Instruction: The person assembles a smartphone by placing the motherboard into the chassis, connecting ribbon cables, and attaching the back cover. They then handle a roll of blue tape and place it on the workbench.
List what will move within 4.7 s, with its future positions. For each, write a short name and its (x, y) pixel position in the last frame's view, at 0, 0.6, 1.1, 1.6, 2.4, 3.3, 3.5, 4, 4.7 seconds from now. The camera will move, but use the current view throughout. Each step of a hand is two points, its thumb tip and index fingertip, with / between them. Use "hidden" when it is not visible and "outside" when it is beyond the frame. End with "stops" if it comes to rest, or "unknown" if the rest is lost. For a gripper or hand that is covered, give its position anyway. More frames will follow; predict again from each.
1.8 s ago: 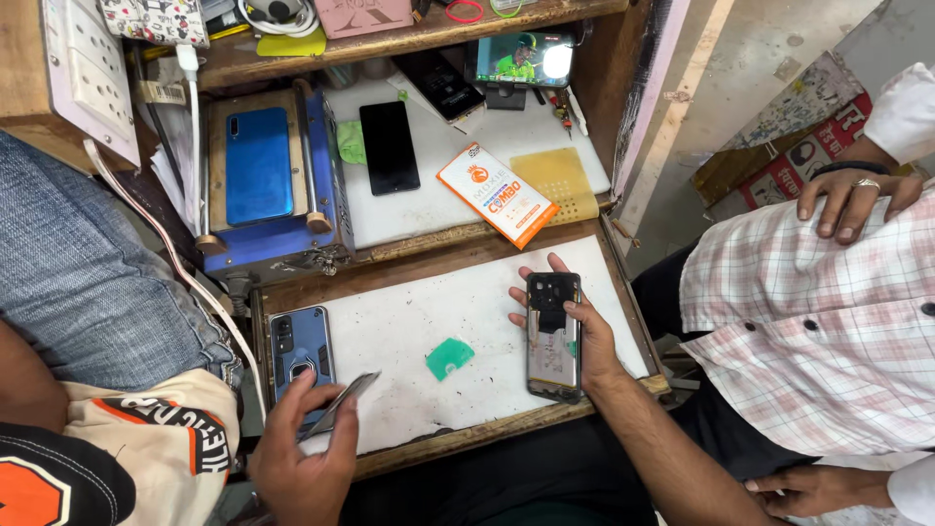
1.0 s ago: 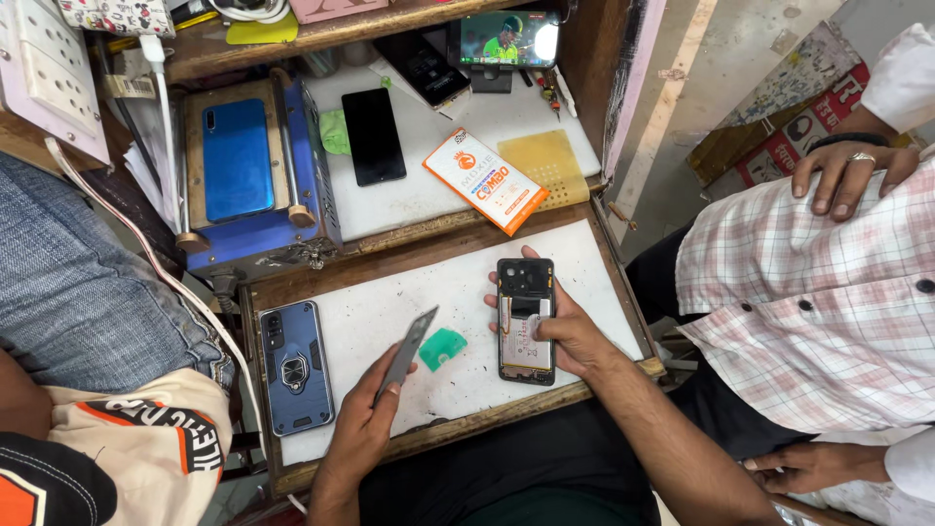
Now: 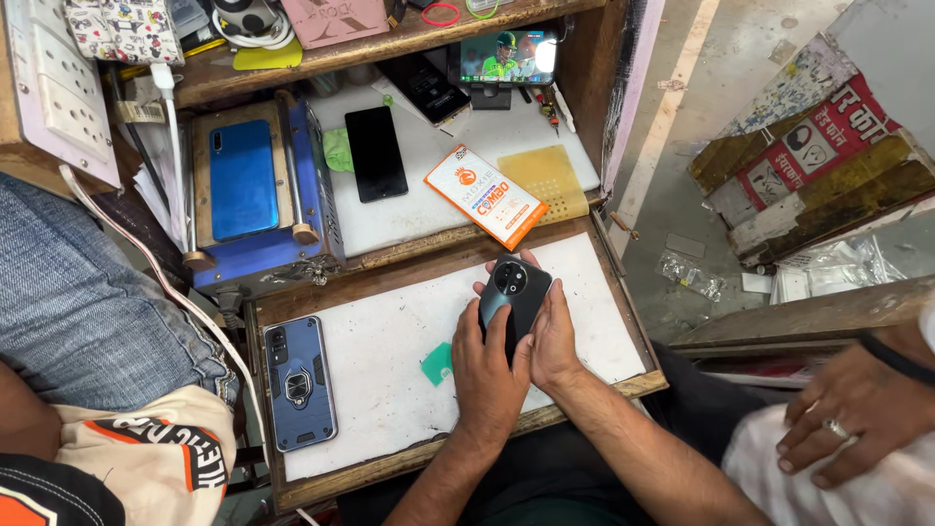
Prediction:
open smartphone chassis with exposed battery: (524, 305) (516, 332) (493, 354) (490, 360) (502, 326) (483, 354) stops
gray phone back cover: (511, 304) (509, 332) (489, 356) (487, 361) (488, 331) (452, 358) (459, 362) stops
left hand: (530, 340)/(501, 305) (509, 346)/(485, 309) (481, 352)/(468, 335) (484, 332)/(478, 331) (498, 360)/(456, 306) (423, 341)/(478, 325) (436, 351)/(484, 328) (440, 359)/(483, 325) (461, 373)/(481, 323)
right hand: (562, 274)/(518, 247) (528, 285)/(509, 267) (505, 307)/(498, 301) (495, 319)/(492, 311) (531, 282)/(494, 267) (489, 326)/(495, 333) (496, 328)/(499, 325) (496, 334)/(492, 329) (504, 334)/(508, 332)

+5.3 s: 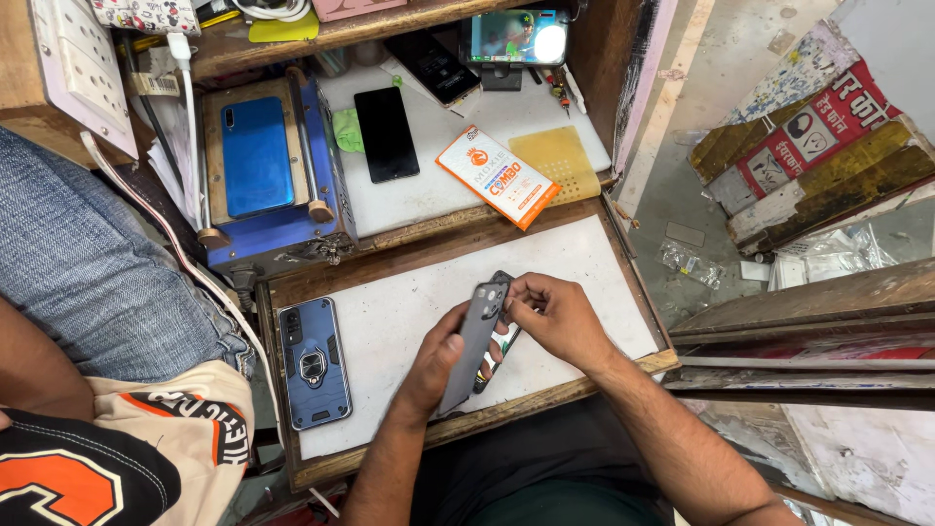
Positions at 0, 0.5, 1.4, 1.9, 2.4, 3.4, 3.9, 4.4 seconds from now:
left hand: (461, 341)/(493, 303) (490, 354)/(498, 308) (444, 337)/(487, 306) (478, 359)/(500, 313) (491, 363)/(502, 317) (488, 361)/(497, 310) (482, 351)/(494, 306) (425, 329)/(487, 310)
right hand: (509, 303)/(507, 303) (516, 303)/(518, 301) (581, 283)/(583, 269) (522, 303)/(516, 298) (524, 302)/(530, 299) (515, 299)/(515, 293) (563, 259)/(565, 253) (514, 309)/(503, 305)

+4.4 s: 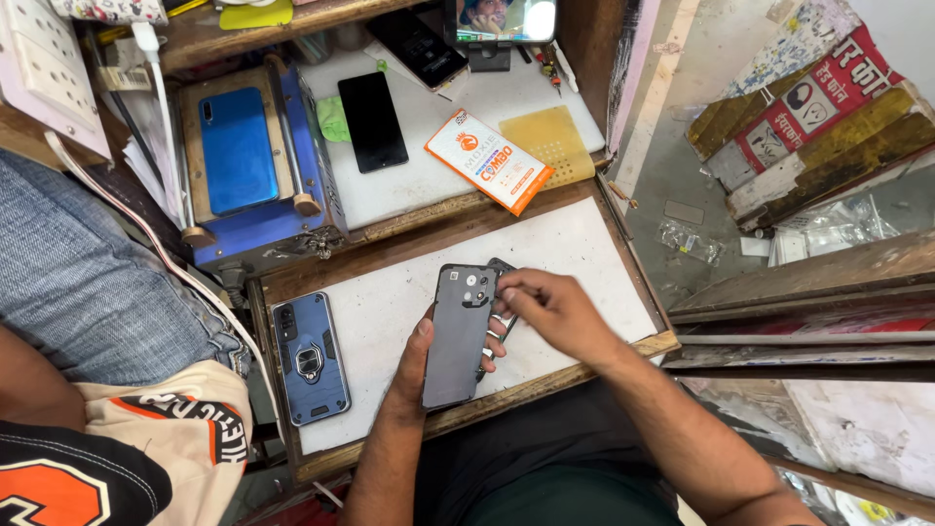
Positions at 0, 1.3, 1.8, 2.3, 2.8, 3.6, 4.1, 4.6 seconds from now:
gray phone back cover: (457, 335) (455, 331) (478, 331) (480, 329) (446, 330) (453, 337) (472, 334) (453, 320)
left hand: (421, 320)/(484, 298) (426, 329)/(471, 291) (464, 339)/(485, 289) (473, 337)/(488, 292) (411, 324)/(463, 291) (414, 322)/(482, 305) (454, 336)/(487, 294) (430, 324)/(462, 285)
right hand: (511, 296)/(500, 292) (521, 292)/(519, 294) (503, 291)/(507, 294) (512, 294)/(517, 292) (641, 225)/(641, 233) (490, 308)/(488, 317) (504, 296)/(507, 297) (496, 324)/(497, 319)

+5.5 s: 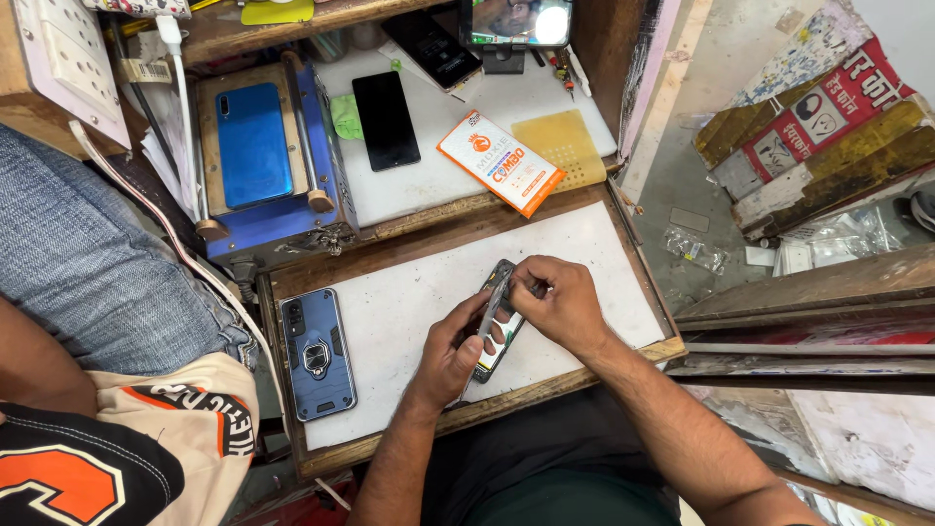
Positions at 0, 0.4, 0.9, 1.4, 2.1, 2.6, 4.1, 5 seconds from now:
open smartphone chassis with exposed battery: (498, 323) (498, 323) (498, 323) (498, 323) (485, 321) (498, 343) stops
gray phone back cover: (488, 319) (446, 312) (477, 328) (420, 315) (373, 314) (425, 333) (429, 285) (364, 325)
left hand: (476, 342)/(493, 292) (416, 319)/(467, 282) (434, 327)/(480, 293) (380, 319)/(410, 267) (354, 340)/(352, 297) (425, 355)/(417, 326) (438, 332)/(406, 302) (450, 317)/(438, 319)
right hand: (517, 285)/(517, 284) (513, 335)/(517, 336) (493, 292)/(491, 291) (530, 271)/(537, 282) (492, 340)/(482, 308) (558, 300)/(548, 287) (558, 319)/(547, 304) (555, 293)/(546, 281)

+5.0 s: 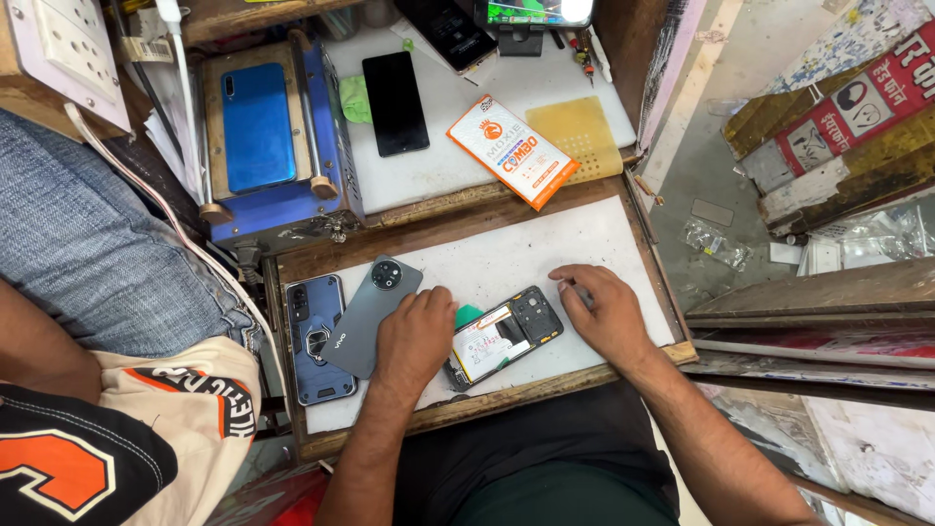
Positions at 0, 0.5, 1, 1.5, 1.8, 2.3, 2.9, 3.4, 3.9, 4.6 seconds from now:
open smartphone chassis with exposed battery: (501, 338) (501, 338) (501, 338) (501, 338) (501, 338) (510, 331) (391, 303) (379, 311) stops
blue smartphone with black screen: (257, 126) (257, 126) (257, 126) (257, 126) (257, 126) (257, 126) (257, 126) (257, 126) (258, 123) (218, 100)
left hand: (455, 307)/(443, 308) (471, 283)/(465, 269) (439, 256)/(435, 227) (445, 257)/(441, 231) (446, 258)/(446, 236) (504, 349)/(491, 303) (413, 333)/(372, 306) (315, 244)/(274, 223) (300, 171)/(254, 153) (242, 122)/(211, 116)
right hand: (563, 288)/(555, 276) (588, 157)/(585, 140) (548, 69)/(570, 54) (549, 66)/(581, 60) (558, 68)/(589, 63) (564, 131)/(564, 115) (575, 224)/(566, 217) (508, 308)/(500, 290) (459, 280)/(464, 275) (477, 301)/(469, 297)

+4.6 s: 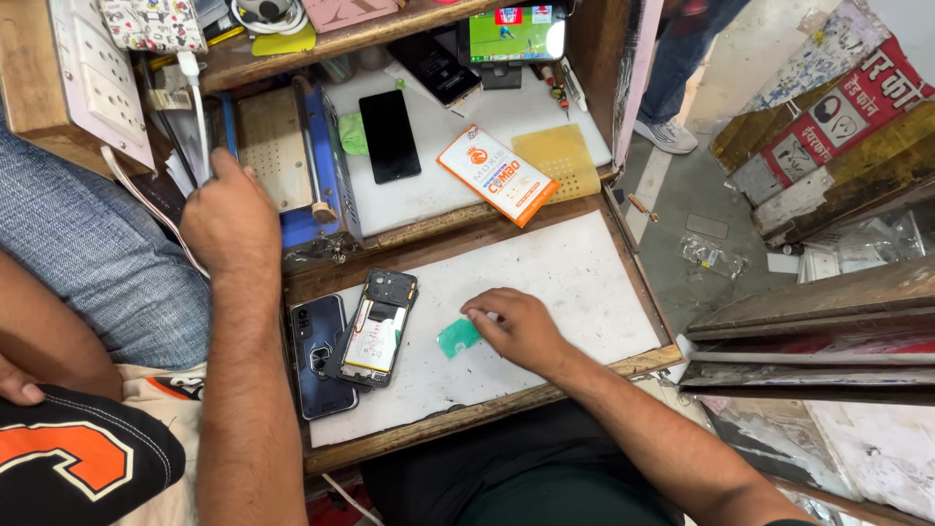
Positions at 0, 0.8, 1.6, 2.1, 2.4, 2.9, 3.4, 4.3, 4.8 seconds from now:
open smartphone chassis with exposed battery: (378, 327) (378, 327) (393, 322) (381, 303) (343, 316) (352, 318) stops
blue smartphone with black screen: (229, 139) (530, 318) (519, 326) stops
small blue tape roll: hidden hidden hidden hidden hidden hidden hidden (441, 181) (488, 402)
left hand: (251, 158)/(223, 154) (511, 376)/(506, 355) (422, 347)/(382, 327) (411, 323)/(369, 316) (371, 337)/(328, 328) (387, 345)/(348, 329) (349, 95)/(311, 66) (448, 202)/(439, 196) (476, 400)/(497, 386)
right hand: (472, 315)/(464, 312) (519, 307)/(499, 279) (505, 330)/(491, 297) (513, 329)/(505, 295) (532, 308)/(526, 289) (539, 299)/(532, 289) (550, 299)/(541, 291) (524, 332)/(518, 305) (500, 406)/(464, 343)

